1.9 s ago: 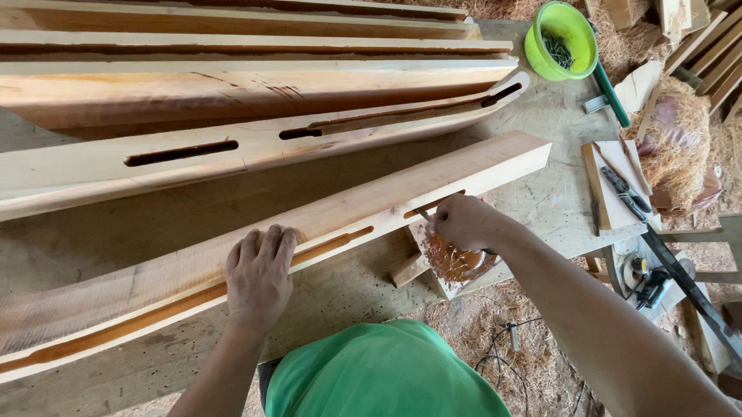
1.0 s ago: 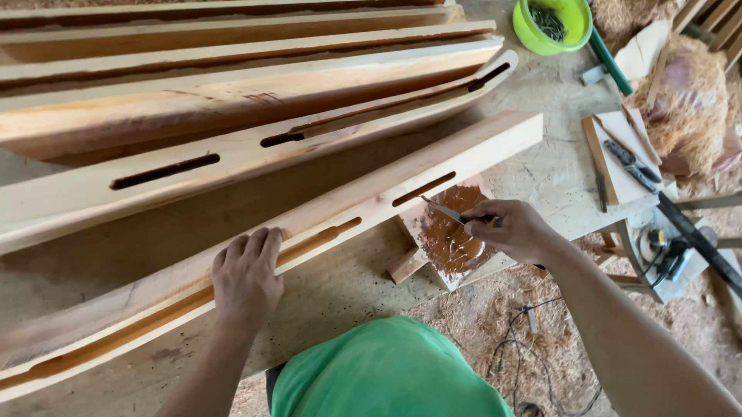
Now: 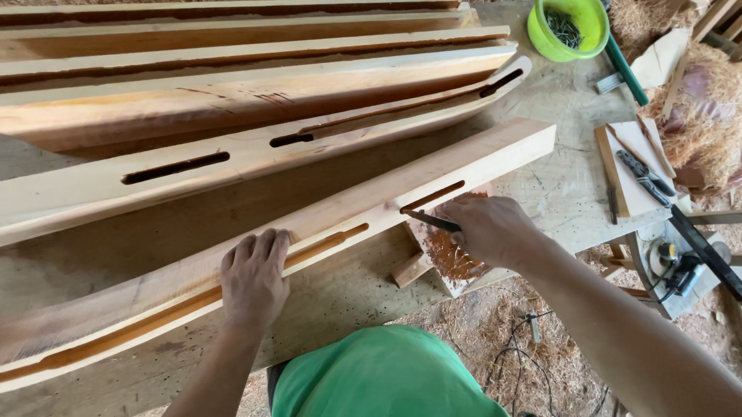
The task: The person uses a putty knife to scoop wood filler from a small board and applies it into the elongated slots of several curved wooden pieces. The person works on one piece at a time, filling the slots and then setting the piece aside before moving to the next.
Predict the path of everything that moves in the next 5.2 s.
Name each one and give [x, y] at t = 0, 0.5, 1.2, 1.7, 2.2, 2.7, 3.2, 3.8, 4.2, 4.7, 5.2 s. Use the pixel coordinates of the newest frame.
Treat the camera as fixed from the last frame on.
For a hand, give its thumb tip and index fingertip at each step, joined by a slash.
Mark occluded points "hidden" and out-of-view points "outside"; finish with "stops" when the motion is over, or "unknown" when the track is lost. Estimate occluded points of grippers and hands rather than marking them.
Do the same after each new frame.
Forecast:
dark-handled putty knife: [441, 224] [439, 208] [485, 240] [488, 292] [474, 301] [482, 311] [497, 317] [505, 302] [484, 304] [482, 291] [399, 239]
curved slotted wooden piece: [285, 241] [288, 237] [288, 239] [280, 235] [279, 234] [280, 232] [279, 232] [280, 235] [271, 236] [287, 247] [295, 245]
left hand: [278, 271]/[283, 234] [280, 269]/[285, 230] [279, 267]/[285, 225] [277, 265]/[262, 221] [276, 266]/[260, 222] [278, 265]/[262, 218] [277, 266]/[260, 218] [278, 267]/[263, 220] [227, 298]/[209, 231] [208, 312]/[203, 265] [203, 310]/[204, 267]
right hand: [458, 237]/[446, 214] [468, 212]/[461, 208] [492, 259]/[492, 244] [495, 312]/[493, 296] [479, 318]/[477, 307] [488, 324]/[485, 318] [496, 317]/[491, 312] [508, 308]/[506, 303] [493, 310]/[488, 304] [486, 294]/[477, 286] [415, 246]/[411, 234]

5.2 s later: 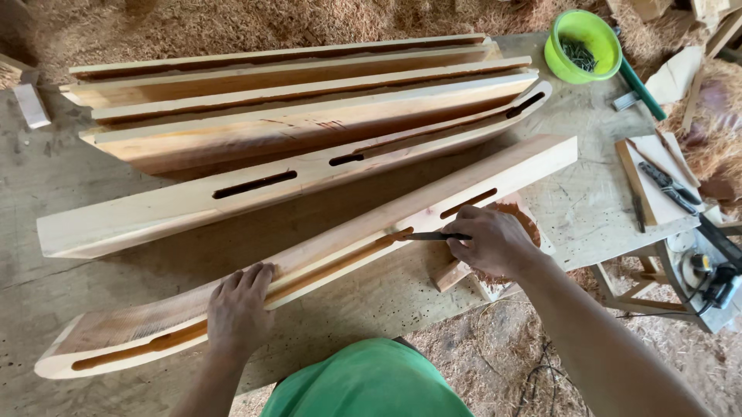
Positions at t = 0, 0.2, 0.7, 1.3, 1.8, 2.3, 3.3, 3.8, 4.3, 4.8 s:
dark-handled putty knife: [436, 236] [432, 233] [431, 249] [424, 248] [404, 251] [382, 262] [403, 261] [405, 262] [402, 260] [380, 266]
right hand: [451, 241]/[445, 232] [443, 241]/[441, 230] [439, 266]/[444, 257] [421, 255]/[434, 266] [409, 262]/[415, 265] [380, 277]/[396, 283] [406, 278]/[419, 277] [409, 284]/[420, 273] [404, 274]/[417, 278] [388, 280]/[397, 282]

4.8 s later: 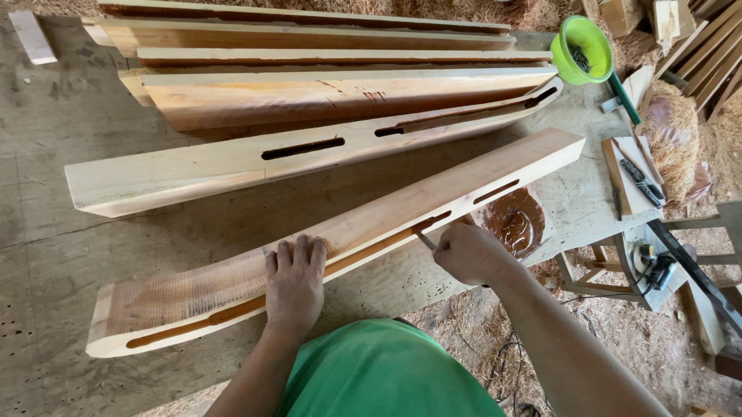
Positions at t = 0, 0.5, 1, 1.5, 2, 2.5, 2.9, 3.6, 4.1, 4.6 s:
dark-handled putty knife: [427, 241] [416, 257] [518, 278] [500, 290] [512, 300] [516, 294] [528, 286] [507, 297] [442, 247] [430, 238]
curved slotted wooden piece: [376, 225] [377, 225] [369, 232] [347, 241] [347, 234] [346, 235] [348, 236] [369, 238] [375, 231] [371, 228]
left hand: [311, 271]/[314, 239] [310, 271]/[314, 237] [297, 290]/[302, 242] [288, 298]/[278, 249] [288, 297]/[283, 247] [287, 301]/[283, 249] [289, 301]/[286, 250] [286, 310]/[285, 256] [279, 311]/[272, 254] [272, 308]/[271, 251]
right hand: [438, 254]/[441, 257] [430, 270]/[435, 271] [520, 294]/[525, 281] [503, 304]/[503, 293] [515, 312]/[510, 306] [522, 310]/[516, 302] [531, 293]/[523, 286] [519, 305]/[507, 297] [457, 256]/[452, 246] [442, 249]/[441, 236]

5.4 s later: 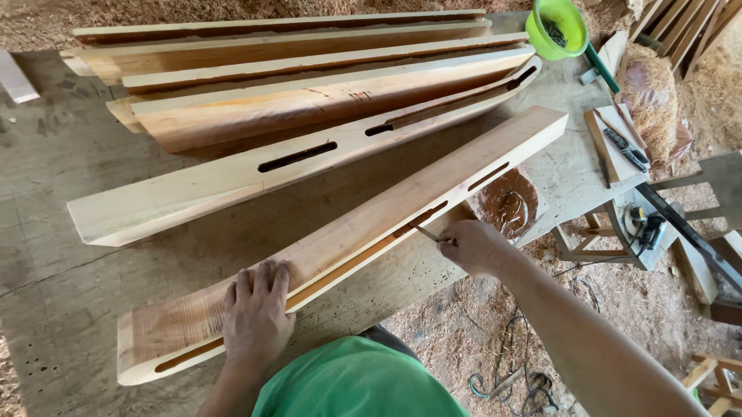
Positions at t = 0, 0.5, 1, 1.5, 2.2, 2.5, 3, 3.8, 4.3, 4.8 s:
dark-handled putty knife: [432, 236] [408, 252] [391, 264] [426, 272] [403, 255] [398, 258] [405, 254] [416, 253] [378, 275] [402, 291]
left hand: [293, 314]/[282, 258] [290, 313]/[281, 260] [286, 309]/[281, 262] [293, 304]/[286, 258] [294, 305]/[286, 255] [288, 300]/[285, 255] [294, 306]/[286, 255] [294, 306]/[288, 255] [288, 297]/[285, 257] [288, 301]/[285, 256]
right hand: [440, 250]/[443, 252] [416, 267]/[420, 267] [399, 281]/[403, 275] [417, 259]/[407, 260] [414, 265]/[402, 251] [415, 269]/[402, 258] [419, 263]/[409, 252] [421, 268]/[426, 266] [379, 290]/[387, 286] [389, 274]/[382, 277]

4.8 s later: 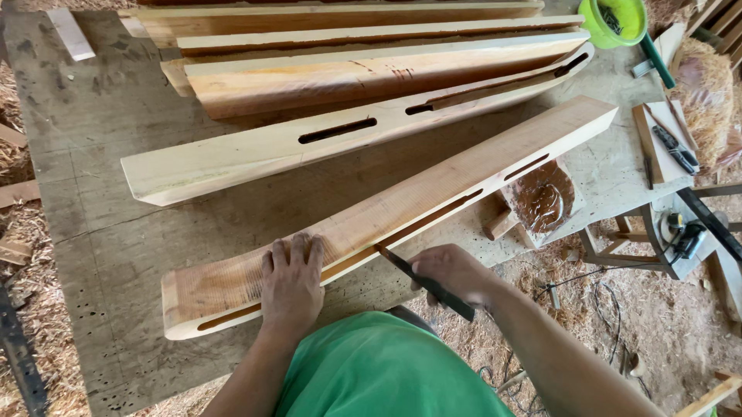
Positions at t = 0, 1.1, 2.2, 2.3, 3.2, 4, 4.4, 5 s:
dark-handled putty knife: [427, 284] [402, 277] [552, 261] [555, 257] [526, 257] [454, 233] [452, 236] [437, 244]
curved slotted wooden piece: [410, 204] [418, 205] [403, 203] [416, 200] [455, 189] [463, 189] [456, 186] [447, 188]
left hand: [313, 282]/[313, 238] [321, 287]/[318, 234] [329, 279]/[309, 240] [346, 273]/[322, 228] [280, 290]/[287, 241] [280, 280]/[287, 246] stops
right hand: [416, 266]/[407, 268] [416, 297]/[409, 286] [551, 267]/[549, 266] [559, 262]/[554, 258] [526, 258]/[511, 251] [463, 241]/[461, 229] [460, 246]/[462, 236] [440, 256]/[446, 258]

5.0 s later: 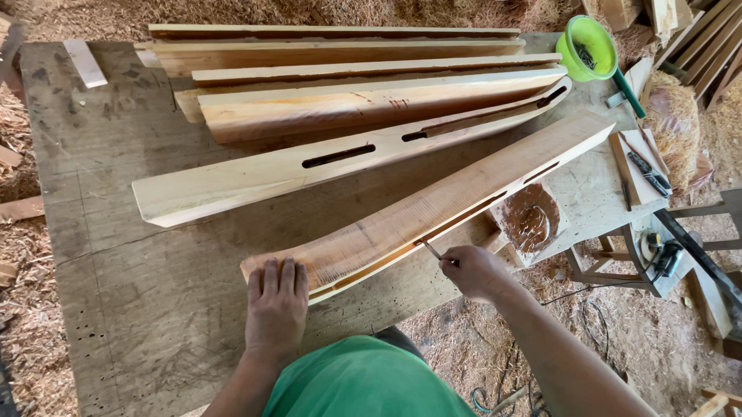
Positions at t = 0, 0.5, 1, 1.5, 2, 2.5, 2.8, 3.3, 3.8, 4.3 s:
dark-handled putty knife: [438, 256] [414, 269] [404, 274] [407, 273] [443, 286] [419, 263] [439, 258] [418, 271] [392, 287] [386, 294]
right hand: [442, 267]/[447, 269] [417, 280]/[423, 280] [409, 288]/[409, 282] [418, 285]/[414, 275] [426, 271]/[423, 284] [426, 274]/[425, 263] [444, 268]/[446, 257] [420, 283]/[425, 287] [396, 300]/[406, 307] [391, 310]/[397, 306]

